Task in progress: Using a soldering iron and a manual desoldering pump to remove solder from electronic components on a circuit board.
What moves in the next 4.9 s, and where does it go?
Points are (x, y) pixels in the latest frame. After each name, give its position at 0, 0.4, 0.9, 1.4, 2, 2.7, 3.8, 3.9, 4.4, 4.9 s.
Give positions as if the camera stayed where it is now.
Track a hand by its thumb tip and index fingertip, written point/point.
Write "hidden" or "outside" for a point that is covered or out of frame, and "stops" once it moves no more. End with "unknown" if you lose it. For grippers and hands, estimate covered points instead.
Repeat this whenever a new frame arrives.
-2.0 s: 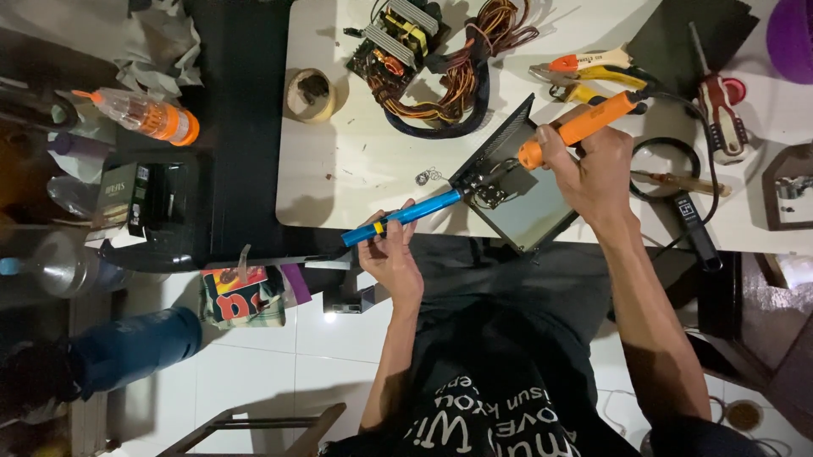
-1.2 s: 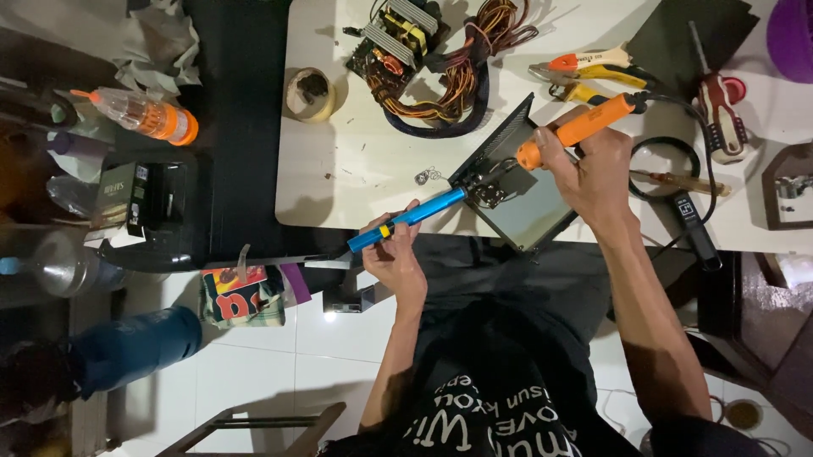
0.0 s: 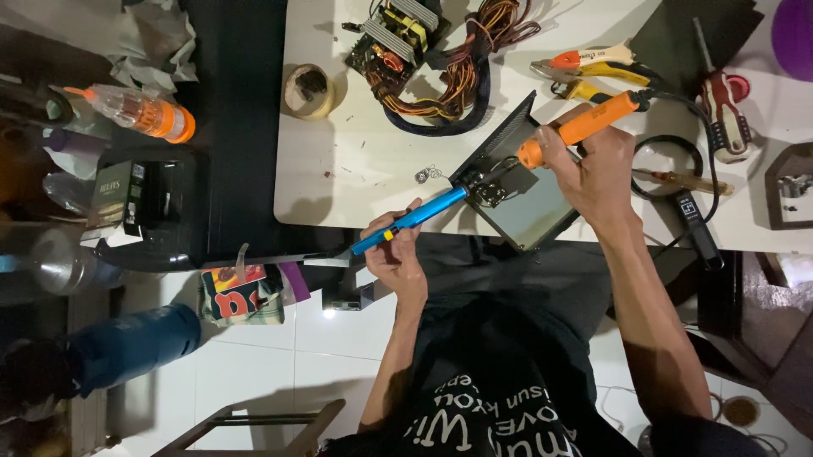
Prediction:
blue desoldering pump: (410, 221) (412, 219) (415, 218) (334, 200) (308, 170) (281, 116) (281, 118) (280, 121) (279, 117) (251, 111)
orange soldering iron: (563, 136) (562, 134) (563, 135) (579, 127) (575, 128) (576, 132) (404, 157) (381, 155) (363, 148) (357, 137)
left hand: (415, 226)/(394, 216) (417, 225)/(395, 217) (412, 224)/(395, 216) (310, 205)/(296, 181) (241, 166)/(303, 184) (250, 103)/(267, 82) (250, 104)/(254, 85) (249, 105)/(252, 87) (250, 101)/(254, 83) (224, 97)/(225, 76)
right hand: (543, 122)/(546, 143) (545, 124)/(548, 139) (544, 123)/(545, 137) (576, 114)/(563, 128) (578, 114)/(568, 128) (570, 113)/(580, 152) (370, 177)/(380, 165) (357, 178)/(360, 164) (343, 163)/(346, 158) (338, 160)/(338, 146)

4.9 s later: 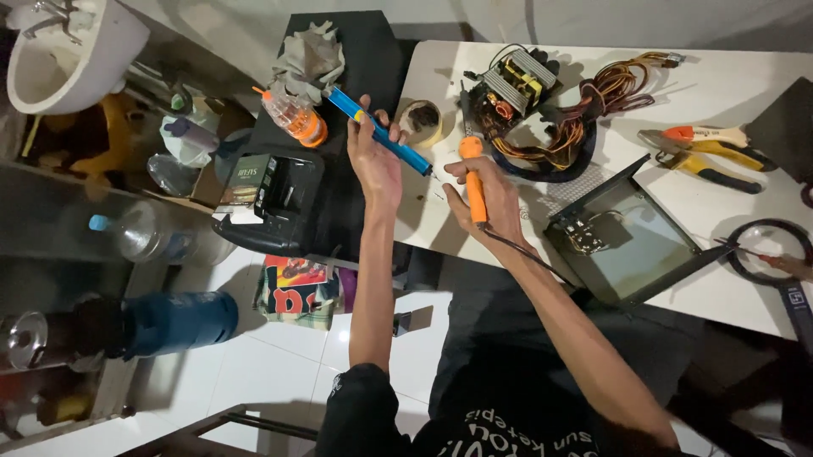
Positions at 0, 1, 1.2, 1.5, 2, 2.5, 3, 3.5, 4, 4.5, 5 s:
blue desoldering pump: (380, 131) (393, 111) (393, 115) (396, 118) (396, 113) (391, 111) (385, 113) (414, 155) (474, 217) (485, 242) (489, 241)
orange soldering iron: (474, 169) (476, 162) (474, 161) (472, 161) (474, 161) (471, 161) (508, 188) (724, 211) (713, 200) (696, 202) (690, 202)
left hand: (364, 116)/(367, 99) (378, 92)/(383, 73) (378, 94)/(384, 77) (382, 99)/(388, 80) (383, 93)/(389, 75) (375, 93)/(380, 73) (373, 102)/(374, 74) (405, 147)/(410, 143) (463, 218)/(452, 199) (477, 249)/(463, 232) (485, 249)/(469, 236)
right hand: (450, 186)/(456, 174) (449, 180)/(461, 167) (446, 173)/(456, 165) (449, 175)/(458, 165) (448, 175)/(460, 168) (449, 180)/(455, 169) (498, 211)/(513, 160) (724, 194)/(698, 198) (710, 181)/(700, 210) (689, 185)/(684, 218) (678, 187)/(668, 219)

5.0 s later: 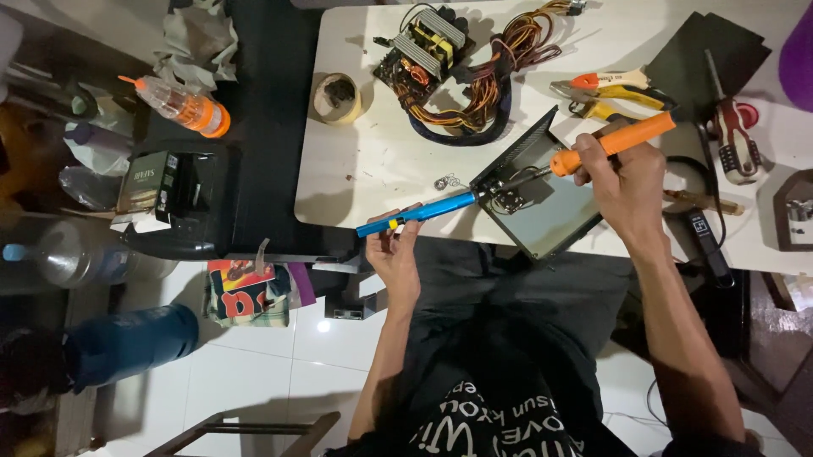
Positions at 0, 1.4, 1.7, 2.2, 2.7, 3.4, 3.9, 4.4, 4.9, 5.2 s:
orange soldering iron: (593, 150) (583, 201) (583, 198) (576, 217) (572, 226) (574, 226) (580, 226) (584, 220) stops
left hand: (413, 223)/(397, 211) (420, 226)/(401, 218) (420, 225)/(399, 217) (423, 221)/(405, 214) (424, 223)/(404, 216) (424, 224)/(405, 217) (425, 224)/(405, 216) (429, 225)/(410, 218) stops
right hand: (581, 137)/(577, 169) (571, 189)/(578, 189) (570, 186)/(572, 183) (559, 204)/(562, 210) (561, 232)/(562, 208) (567, 217)/(575, 216) (569, 212)/(566, 233) (572, 210)/(573, 237) (567, 212)/(578, 219) (569, 203)/(586, 208)

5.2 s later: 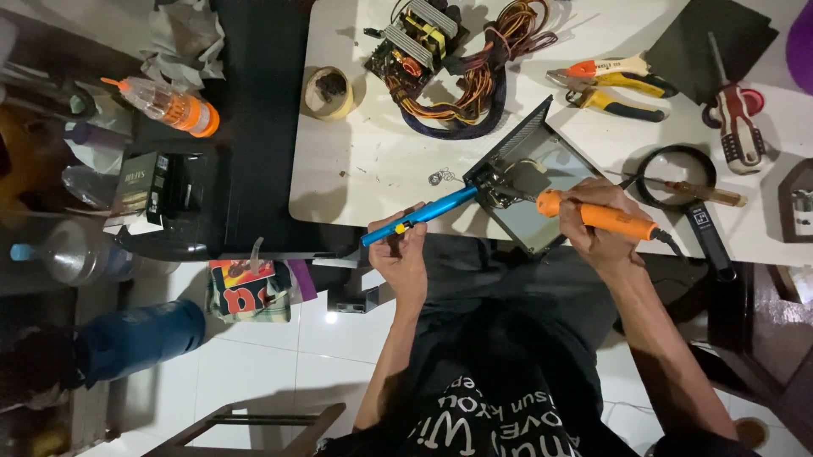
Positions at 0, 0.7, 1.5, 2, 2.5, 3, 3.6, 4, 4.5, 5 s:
blue desoldering pump: (420, 215) (423, 213) (427, 212) (337, 186) (301, 147) (290, 110) (306, 101) (348, 147) (401, 187) (404, 192)
orange soldering iron: (578, 211) (577, 209) (580, 206) (605, 189) (603, 166) (611, 149) (607, 146) (597, 146) (590, 147) (587, 151)
left hand: (425, 223)/(405, 216) (425, 222)/(405, 214) (429, 216)/(409, 211) (317, 192)/(311, 173) (243, 128)/(304, 164) (262, 92)/(288, 83) (282, 87)/(291, 66) (336, 140)/(341, 118) (388, 187)/(386, 171) (397, 197)/(388, 179)
right hand: (564, 196)/(581, 201) (573, 194)/(589, 206) (568, 184)/(579, 212) (603, 176)/(607, 180) (600, 154)/(593, 163) (606, 128)/(595, 159) (603, 125)/(597, 155) (589, 128)/(589, 165) (579, 128)/(573, 159) (576, 134)/(577, 160)

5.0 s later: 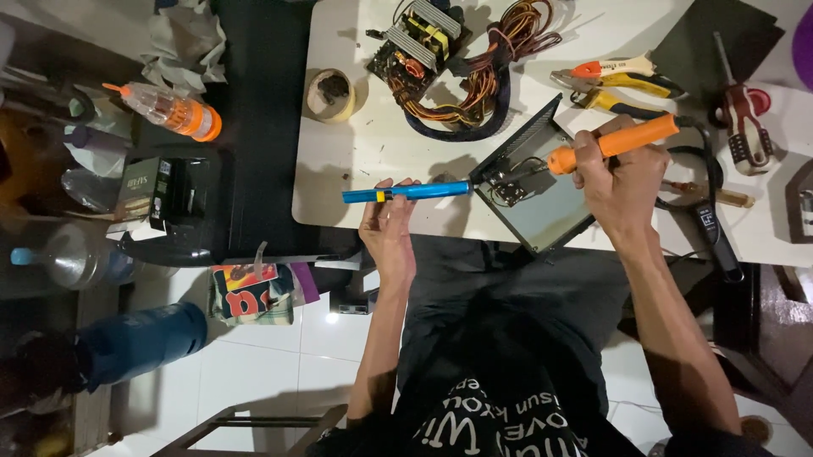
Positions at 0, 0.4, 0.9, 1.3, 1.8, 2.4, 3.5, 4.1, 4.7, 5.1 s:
blue desoldering pump: (408, 193) (416, 197) (417, 200) (418, 200) (419, 203) (417, 207) stops
orange soldering iron: (593, 150) (592, 150) (589, 149) (591, 149) (589, 150) (589, 151) (591, 152) (588, 154) (584, 167) (583, 165)
left hand: (401, 198)/(392, 179) (411, 202)/(402, 186) (413, 207)/(402, 189) (417, 207)/(404, 190) (418, 209)/(405, 193) (416, 214)/(402, 198) (413, 214)/(398, 199) (418, 213)/(403, 198) (419, 216)/(404, 201) (422, 209)/(404, 199)
right hand: (582, 133)/(583, 159) (580, 134)/(578, 163) (577, 135)/(572, 173) (579, 133)/(579, 164) (577, 133)/(576, 163) (576, 134)/(580, 156) (580, 135)/(580, 163) (574, 137)/(575, 172) (567, 152)/(579, 167) (567, 146)/(580, 163)

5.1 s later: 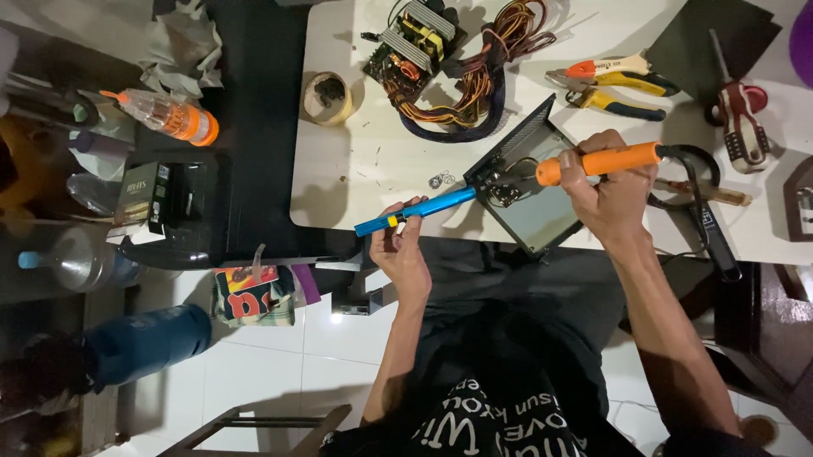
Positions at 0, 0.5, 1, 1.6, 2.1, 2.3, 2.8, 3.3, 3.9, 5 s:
blue desoldering pump: (417, 212) (416, 212) (420, 214) (432, 226) (437, 231) (434, 229) (437, 227) (348, 187) (296, 135) (319, 107)
orange soldering iron: (579, 166) (580, 167) (582, 168) (581, 172) (580, 173) (580, 174) (579, 171) (597, 156) (598, 160) (598, 153)
left hand: (419, 212)/(401, 201) (420, 213)/(402, 201) (425, 217)/(408, 207) (447, 231)/(426, 222) (456, 240)/(433, 231) (455, 236)/(431, 227) (451, 232)/(432, 225) (331, 191)/(318, 170) (229, 121)/(297, 153) (301, 94)/(314, 84)
right hand: (564, 147)/(577, 164) (566, 148)/(577, 163) (565, 150)/(577, 166) (563, 156)/(579, 168) (564, 158)/(576, 167) (564, 158)/(578, 168) (563, 157)/(575, 168) (585, 140)/(591, 164) (585, 141)/(587, 169) (585, 133)/(587, 162)

